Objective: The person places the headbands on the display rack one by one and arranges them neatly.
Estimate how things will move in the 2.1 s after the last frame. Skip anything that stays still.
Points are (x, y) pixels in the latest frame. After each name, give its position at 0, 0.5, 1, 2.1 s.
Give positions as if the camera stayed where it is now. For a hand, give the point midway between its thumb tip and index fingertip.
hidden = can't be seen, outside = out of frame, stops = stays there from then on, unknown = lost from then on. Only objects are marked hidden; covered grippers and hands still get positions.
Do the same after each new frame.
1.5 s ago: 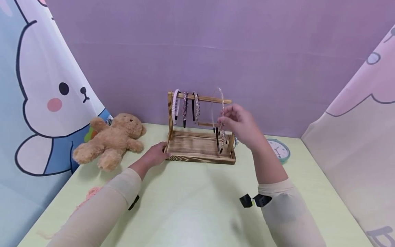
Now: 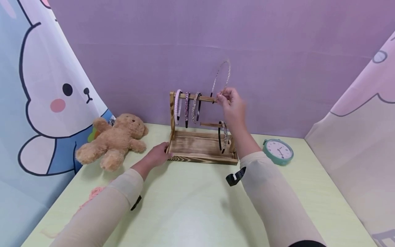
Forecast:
thin pale beaded headband: (222, 75) (211, 101) (220, 107) (214, 108)
right hand: (218, 95) (210, 114) (209, 118) (209, 115)

